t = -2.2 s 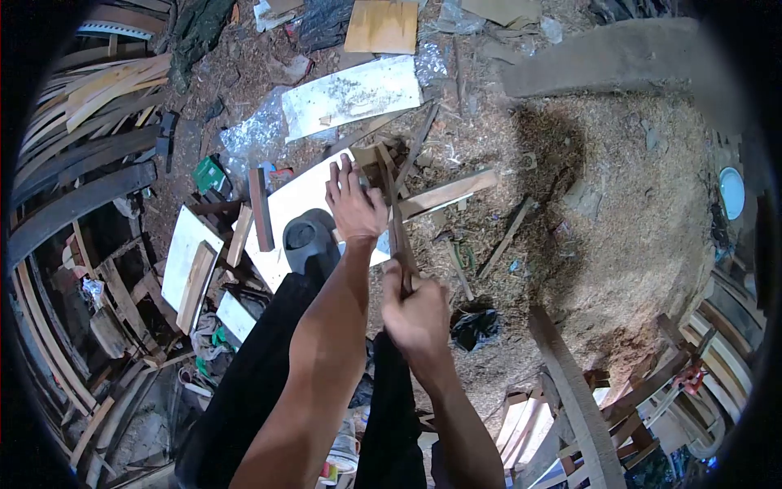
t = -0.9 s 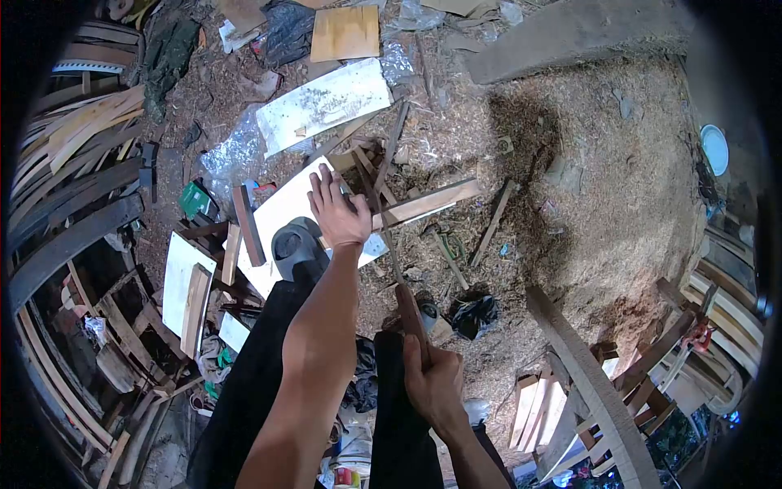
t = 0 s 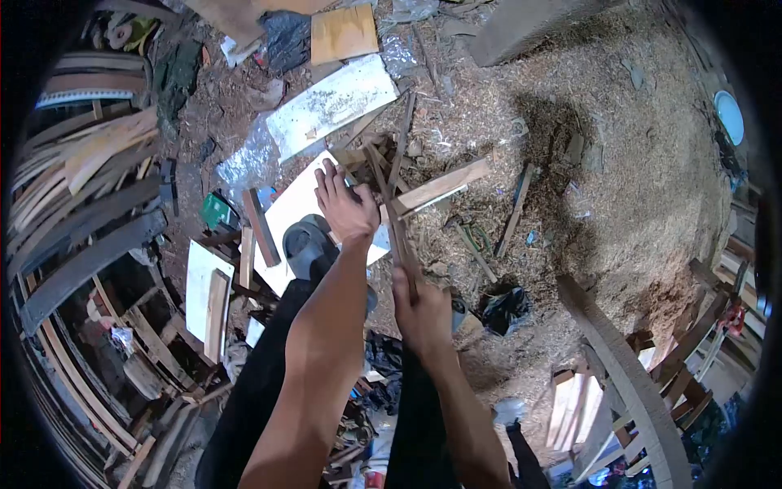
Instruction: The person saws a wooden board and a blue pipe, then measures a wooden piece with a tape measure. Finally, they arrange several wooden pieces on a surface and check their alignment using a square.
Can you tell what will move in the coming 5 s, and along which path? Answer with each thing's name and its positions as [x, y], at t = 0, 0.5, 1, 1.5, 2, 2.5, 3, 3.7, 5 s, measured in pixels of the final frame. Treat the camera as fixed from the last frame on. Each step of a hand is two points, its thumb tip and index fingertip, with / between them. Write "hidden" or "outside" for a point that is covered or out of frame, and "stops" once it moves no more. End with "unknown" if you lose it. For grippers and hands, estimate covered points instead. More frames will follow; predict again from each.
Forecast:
hand saw with wooden handle: [393, 224] [398, 234] [403, 237] [411, 269] [397, 224] [418, 279] [407, 238] [400, 265] [413, 278]
right hand: [396, 275]/[400, 294] [404, 282]/[410, 298] [416, 289]/[424, 303] [417, 321]/[424, 338] [405, 272]/[413, 285] [429, 334]/[438, 356] [422, 283]/[426, 295] [416, 315]/[428, 358] [428, 340]/[435, 362]

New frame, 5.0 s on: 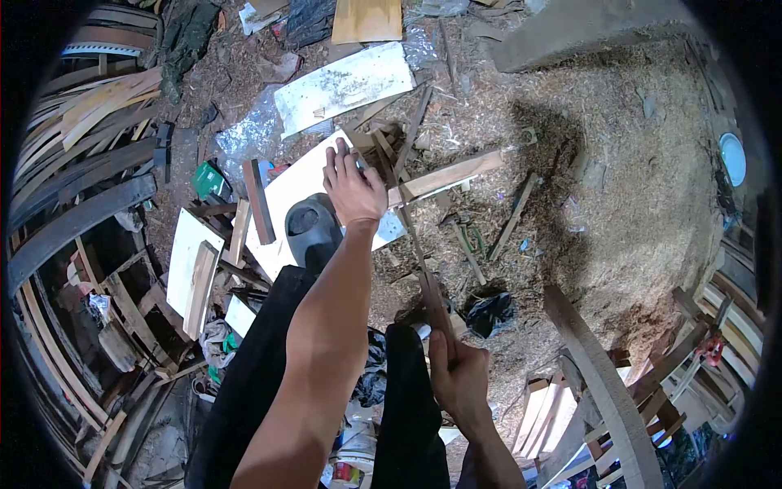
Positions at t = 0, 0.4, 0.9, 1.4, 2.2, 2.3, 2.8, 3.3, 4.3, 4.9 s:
hand saw with wooden handle: [424, 271] [393, 176] [409, 220] [425, 267] [412, 224] [410, 217] [388, 187] [419, 239] [401, 207] [410, 217]
right hand: [435, 336]/[437, 359] [394, 206]/[398, 229] [416, 269]/[421, 293] [436, 325]/[441, 357] [421, 275]/[422, 290] [418, 274]/[419, 285] [390, 205]/[403, 254] [422, 276]/[425, 287] [409, 261]/[413, 262] [411, 267]/[410, 273]

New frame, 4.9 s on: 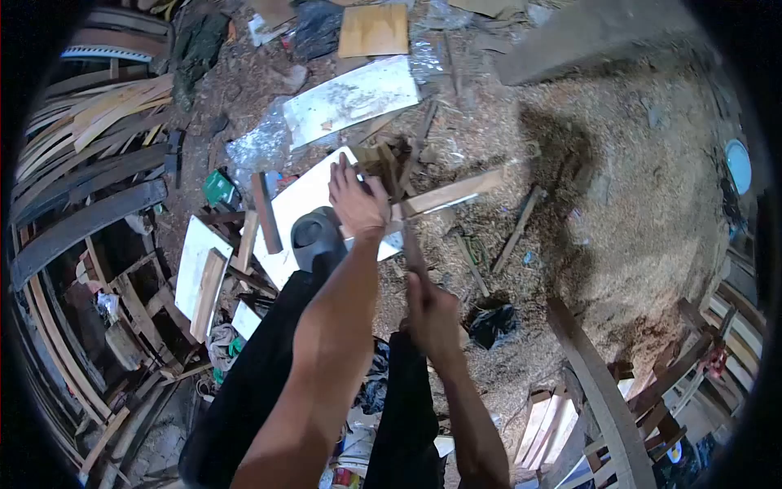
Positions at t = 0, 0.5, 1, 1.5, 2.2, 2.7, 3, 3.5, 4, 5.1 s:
hand saw with wooden handle: [408, 232] [416, 252] [417, 253] [418, 232] [406, 221] [402, 243] [406, 235] [416, 237] [432, 233] [410, 250]
left hand: [369, 178]/[353, 165] [369, 179]/[356, 168] [367, 181]/[356, 169] [376, 193]/[374, 205] [376, 211]/[369, 206] [387, 222]/[373, 210] [385, 218]/[366, 200] [382, 220]/[368, 204] [386, 196]/[374, 205] [367, 176]/[342, 156]
right hand: [408, 280]/[408, 285] [424, 293]/[427, 311] [424, 291]/[428, 312] [437, 280]/[438, 301] [433, 271]/[439, 284] [410, 263]/[423, 291] [425, 277]/[429, 298] [435, 285]/[438, 307] [450, 285]/[452, 304] [417, 306]/[419, 298]

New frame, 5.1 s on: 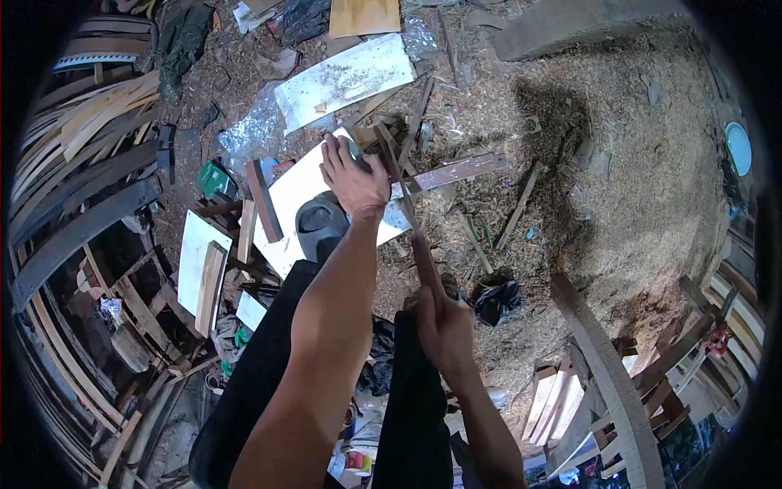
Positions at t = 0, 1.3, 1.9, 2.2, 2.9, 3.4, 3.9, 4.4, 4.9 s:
hand saw with wooden handle: [415, 232] [412, 202] [441, 215] [422, 240] [414, 227] [411, 209] [409, 204] [415, 229] [414, 237]
brown wooden slat with white paint chips: [409, 186] hidden [412, 184] [409, 183] [406, 184] [404, 186] [406, 184] [406, 184] [376, 192]
right hand: [426, 290]/[426, 281] [429, 242]/[434, 276] [460, 282]/[457, 312] [438, 287]/[438, 311] [420, 280]/[420, 284] [416, 257]/[417, 253] [412, 249]/[415, 255] [423, 276]/[422, 284] [422, 280]/[428, 299]

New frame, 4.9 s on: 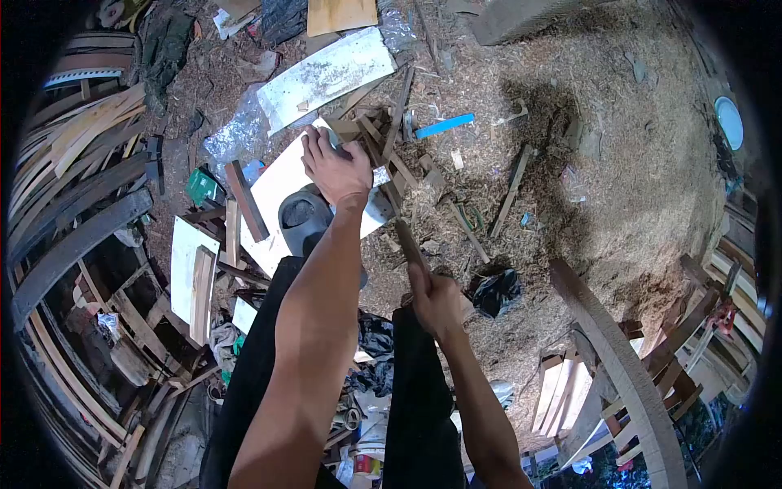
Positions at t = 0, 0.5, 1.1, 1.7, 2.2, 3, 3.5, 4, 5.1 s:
hand saw with wooden handle: [400, 222] [534, 305] [553, 443] [564, 449] [603, 365] [543, 156] [500, 104] [509, 109] [423, 157]
brown wooden slat with white paint chips: [360, 183] [349, 184] [340, 193] stops
brown wooden slat with a blue side: [445, 126] [445, 126] [445, 126] [445, 126] [445, 126] [445, 126] [444, 126] [454, 134] [350, 218]
left hand: [346, 145]/[322, 130] [329, 167]/[317, 155] [304, 440]/[301, 432] [281, 423]/[286, 420] [278, 426]/[279, 420] [440, 199]/[439, 204] [425, 149]/[424, 155] [435, 141]/[426, 141] [311, 242]/[303, 233]
right hand: [410, 267]/[419, 288] [533, 345]/[516, 363] [537, 464]/[532, 448] [540, 463]/[544, 456] [569, 388]/[567, 397] [518, 166]/[522, 163] [469, 124]/[475, 125] [485, 127]/[492, 131] [396, 195]/[403, 182]

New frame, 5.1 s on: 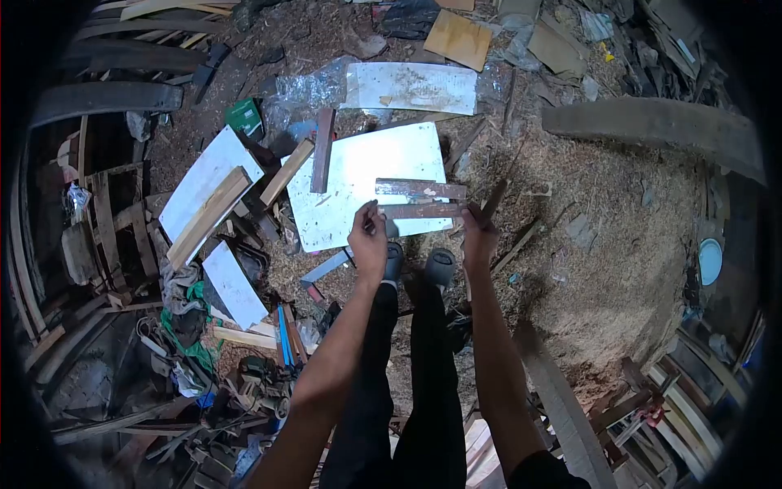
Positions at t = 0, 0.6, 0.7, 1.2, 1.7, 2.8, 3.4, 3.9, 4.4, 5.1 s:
hand saw with wooden handle: [497, 193] [485, 172] [477, 168] [428, 143] [381, 81] [405, 120] [547, 377] [531, 435] [492, 458] [394, 481]
brown wooden slat with a blue side: [422, 211] [415, 205] [408, 207] [375, 207] stops
dark reddish-brown wooden slat: [323, 150] [323, 150] [323, 150] [323, 150] [321, 149] [365, 178] stops
left hand: [380, 215]/[373, 205] [375, 210]/[369, 190] [369, 213]/[363, 195] [342, 223]/[331, 209] [324, 181]/[303, 171] [319, 202]/[316, 187] [301, 415]/[290, 396] [268, 433]/[266, 423] [346, 479]/[348, 476] [329, 473]/[332, 471]
right hand: [465, 211]/[470, 205] [456, 203]/[462, 193] [450, 199]/[456, 189] [408, 190]/[413, 183] [387, 128]/[394, 125] [404, 163]/[413, 154] [554, 385]/[544, 384] [562, 433]/[545, 445] [528, 456]/[515, 464] outside/[427, 485]

